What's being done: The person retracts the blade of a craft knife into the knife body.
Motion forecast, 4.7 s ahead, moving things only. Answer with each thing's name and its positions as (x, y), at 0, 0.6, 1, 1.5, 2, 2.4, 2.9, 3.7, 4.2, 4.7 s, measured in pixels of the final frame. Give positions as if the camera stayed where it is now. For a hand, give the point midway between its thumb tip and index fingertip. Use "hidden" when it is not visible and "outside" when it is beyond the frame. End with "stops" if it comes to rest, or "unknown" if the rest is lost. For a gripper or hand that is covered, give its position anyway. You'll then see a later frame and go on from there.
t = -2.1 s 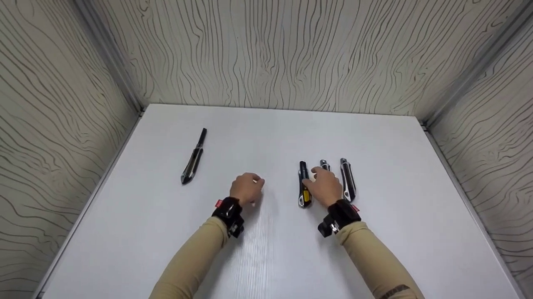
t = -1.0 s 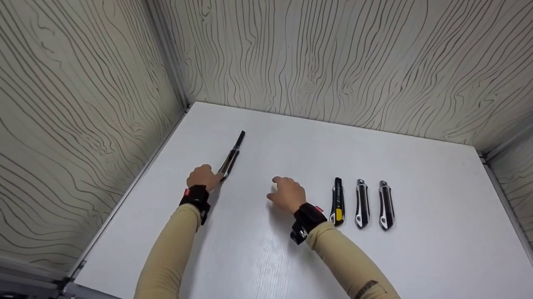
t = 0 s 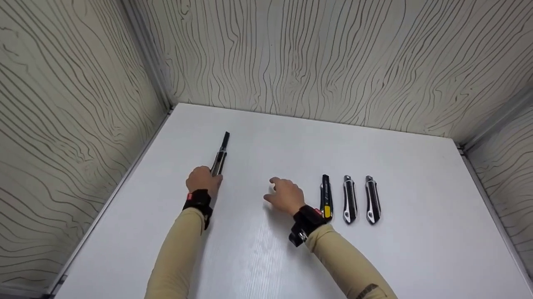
silver and black craft knife: (219, 162) (239, 155) (267, 162) (290, 171) (301, 180) (301, 183) (305, 185) (306, 190) stops
left hand: (222, 186) (243, 180) (269, 185) (290, 193) (303, 202) (304, 205) (307, 204) (307, 212) (309, 215) (308, 216)
right hand: (274, 196) (284, 194) (297, 192) (308, 186) stops

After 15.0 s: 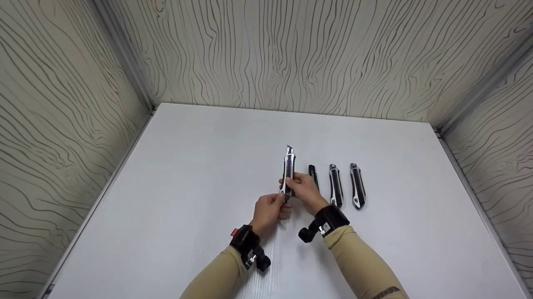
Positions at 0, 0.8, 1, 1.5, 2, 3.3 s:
silver and black craft knife: (288, 174) (287, 174) (287, 175) (285, 176) (287, 180) (291, 188)
right hand: (291, 185) (290, 187) (289, 188) (289, 189) (292, 193) (297, 201)

